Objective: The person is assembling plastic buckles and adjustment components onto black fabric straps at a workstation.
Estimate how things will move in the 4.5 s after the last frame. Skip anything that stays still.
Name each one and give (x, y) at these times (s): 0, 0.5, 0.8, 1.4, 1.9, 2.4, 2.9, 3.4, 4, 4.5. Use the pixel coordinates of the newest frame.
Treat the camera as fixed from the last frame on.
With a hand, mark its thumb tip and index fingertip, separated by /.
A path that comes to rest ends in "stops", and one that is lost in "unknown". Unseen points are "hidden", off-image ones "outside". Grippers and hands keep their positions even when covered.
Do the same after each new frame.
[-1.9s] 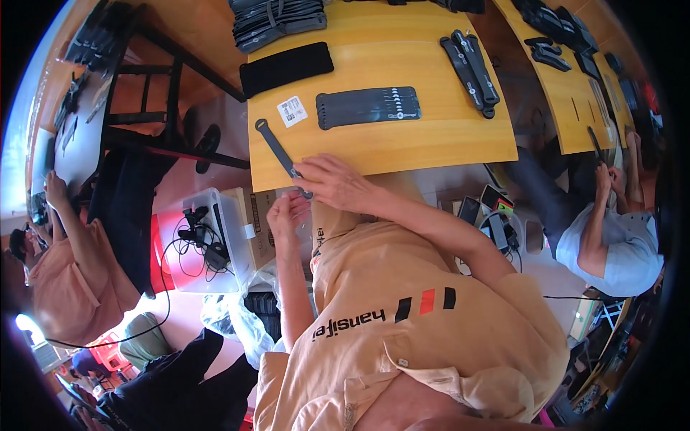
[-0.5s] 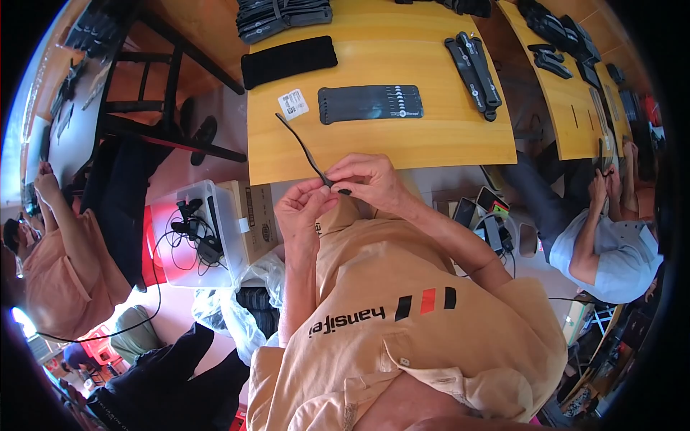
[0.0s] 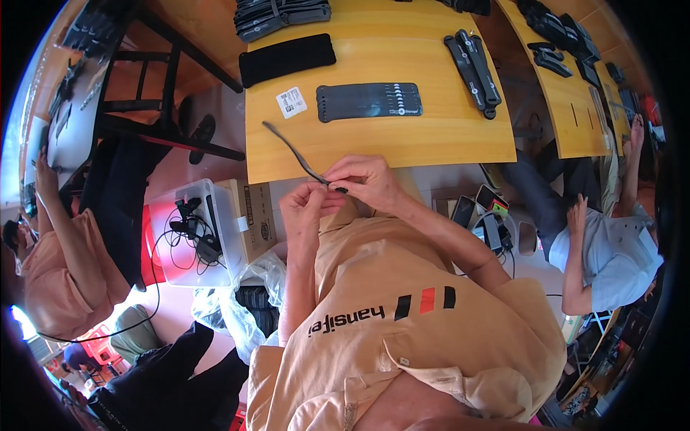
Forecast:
black hook-and-loop strap: (296, 155) (290, 157) (288, 154) (282, 155) (284, 145) (287, 139) (284, 138) (289, 119) (288, 117) (278, 151)
black hook-and-loop strap: (296, 155) (290, 157) (288, 154) (282, 155) (284, 145) (287, 139) (284, 138) (289, 119) (288, 117) (278, 151)
left hand: (321, 185)/(328, 185) (323, 185)/(330, 189) (324, 184)/(328, 188) (321, 181)/(325, 186) (324, 171)/(326, 184) (321, 171)/(322, 183) (318, 174)/(318, 183) (317, 181)/(315, 174) (315, 176)/(317, 177) (316, 171)/(313, 183)
right hand: (336, 183)/(329, 177) (337, 182)/(331, 178) (336, 176)/(333, 173) (334, 176)/(333, 171) (336, 172)/(335, 168) (333, 172)/(333, 169) (330, 172)/(325, 172) (327, 179)/(328, 171) (323, 182)/(328, 175) (325, 167)/(324, 163)

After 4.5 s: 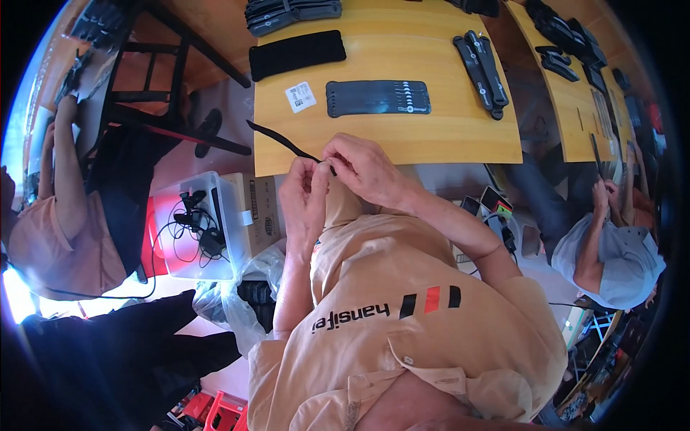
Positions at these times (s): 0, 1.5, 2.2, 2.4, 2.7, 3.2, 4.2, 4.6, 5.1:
black hook-and-loop strap: (287, 143) (348, 165) (454, 151) (471, 161) (428, 182) (435, 176) (392, 144) (380, 118) (378, 115)
black hook-and-loop strap: (287, 143) (332, 176) (187, 202) (186, 207) (209, 150) (279, 143) (275, 138) stops
left hand: (325, 164)/(321, 176) (321, 167)/(320, 188) (159, 221)/(162, 237) (165, 207)/(170, 226) (197, 182)/(210, 194) (294, 170)/(312, 174) (346, 159)/(348, 162) (330, 123)/(327, 124) (329, 120)/(324, 123)
right hand: (333, 160)/(333, 156) (344, 163)/(347, 180) (492, 138)/(495, 143) (486, 143)/(486, 149) (474, 171)/(473, 179) (463, 179)/(461, 184) (447, 140)/(444, 134) (427, 122)/(428, 118) (427, 120)/(427, 115)

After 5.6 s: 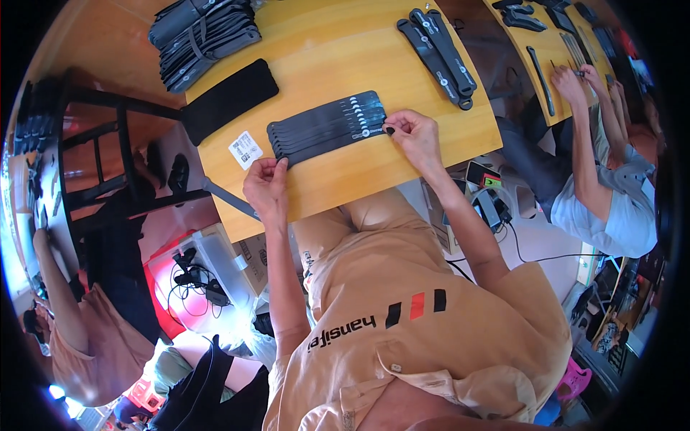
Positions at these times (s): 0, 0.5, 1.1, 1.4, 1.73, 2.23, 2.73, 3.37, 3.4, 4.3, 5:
black hook-and-loop strap: (234, 201) (234, 201) (234, 201) (234, 201) (234, 201) (234, 201) (240, 204) (300, 220) (301, 218) (333, 150) (336, 147)
left hand: (283, 160)/(277, 164) (283, 160)/(278, 164) (283, 159)/(278, 164) (282, 159)/(277, 164) (283, 157)/(275, 163) (249, 178)/(247, 181) (256, 249)/(263, 250) (289, 216)/(291, 206) (292, 214)/(295, 204) (282, 167)/(280, 165) (285, 162)/(280, 164)
right hand: (386, 127)/(387, 122) (386, 126)/(387, 123) (388, 125)/(388, 122) (389, 125)/(386, 122) (386, 123)/(387, 122) (395, 126)/(391, 122) (292, 222)/(278, 216) (353, 226)/(342, 218) (356, 223)/(346, 218) (393, 134)/(389, 132) (393, 131)/(393, 126)

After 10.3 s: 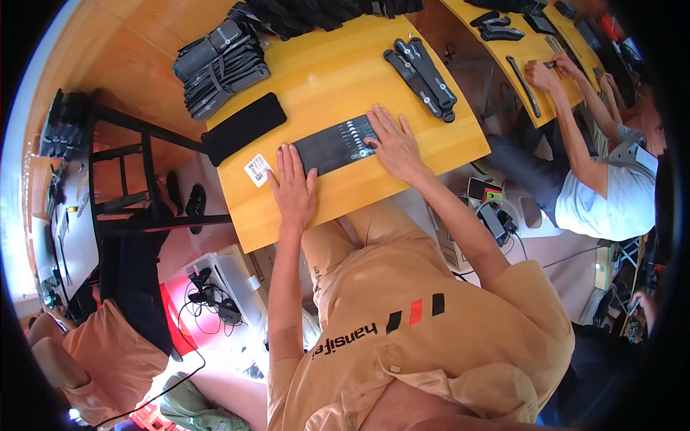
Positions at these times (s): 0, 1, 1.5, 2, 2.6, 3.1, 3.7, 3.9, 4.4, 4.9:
flat sheet of overlapping black straps: (333, 148) (332, 147) (339, 140) (313, 170) (338, 178) (317, 174) (321, 183) (317, 183) (255, 138) (254, 124)
left hand: (310, 170)/(290, 148) (288, 143)/(282, 158) (305, 127)/(300, 140) (231, 188)/(236, 207) (256, 200)/(263, 169) (277, 199)/(281, 191) (262, 197)/(281, 189) (259, 194)/(277, 190) (204, 144)/(212, 151) (210, 131)/(209, 138)
right hand: (366, 140)/(371, 115) (393, 124)/(390, 119) (396, 125)/(392, 120) (404, 122)/(397, 119) (336, 137)/(332, 130) (354, 129)/(350, 130) (360, 125)/(354, 145) (358, 128)/(347, 143) (288, 104)/(295, 109) (277, 93)/(282, 92)

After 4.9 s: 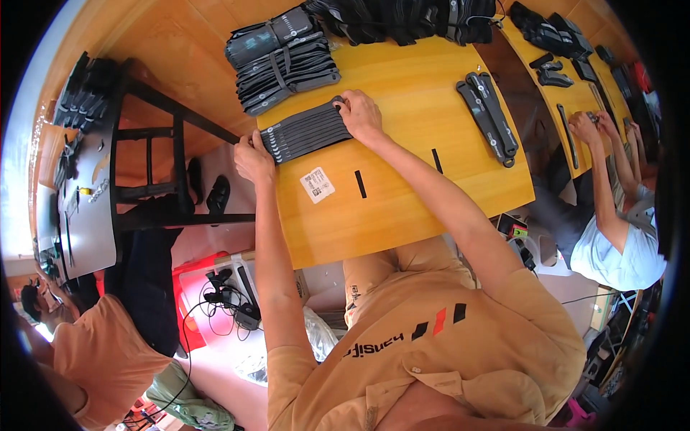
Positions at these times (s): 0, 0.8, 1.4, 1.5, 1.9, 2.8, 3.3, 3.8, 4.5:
bunch of black straps with logos: (488, 117) (488, 117) (488, 117) (485, 111) (482, 121) (472, 137) (476, 137) (472, 137) (497, 147)
left hand: (256, 130)/(253, 137) (272, 128)/(250, 126) (342, 193)/(333, 182) (361, 197)/(354, 186) (468, 164)/(458, 158) (472, 148)/(472, 151) (481, 152)/(478, 149) (476, 160)/(482, 152) (489, 183)/(491, 163)
right hand: (338, 102)/(343, 102) (364, 105)/(364, 103) (493, 135)/(506, 117) (488, 133)/(503, 115) (490, 138)/(499, 127) (484, 164)/(484, 140) (485, 186)/(493, 146) (487, 181)/(489, 148) (498, 185)/(504, 147)

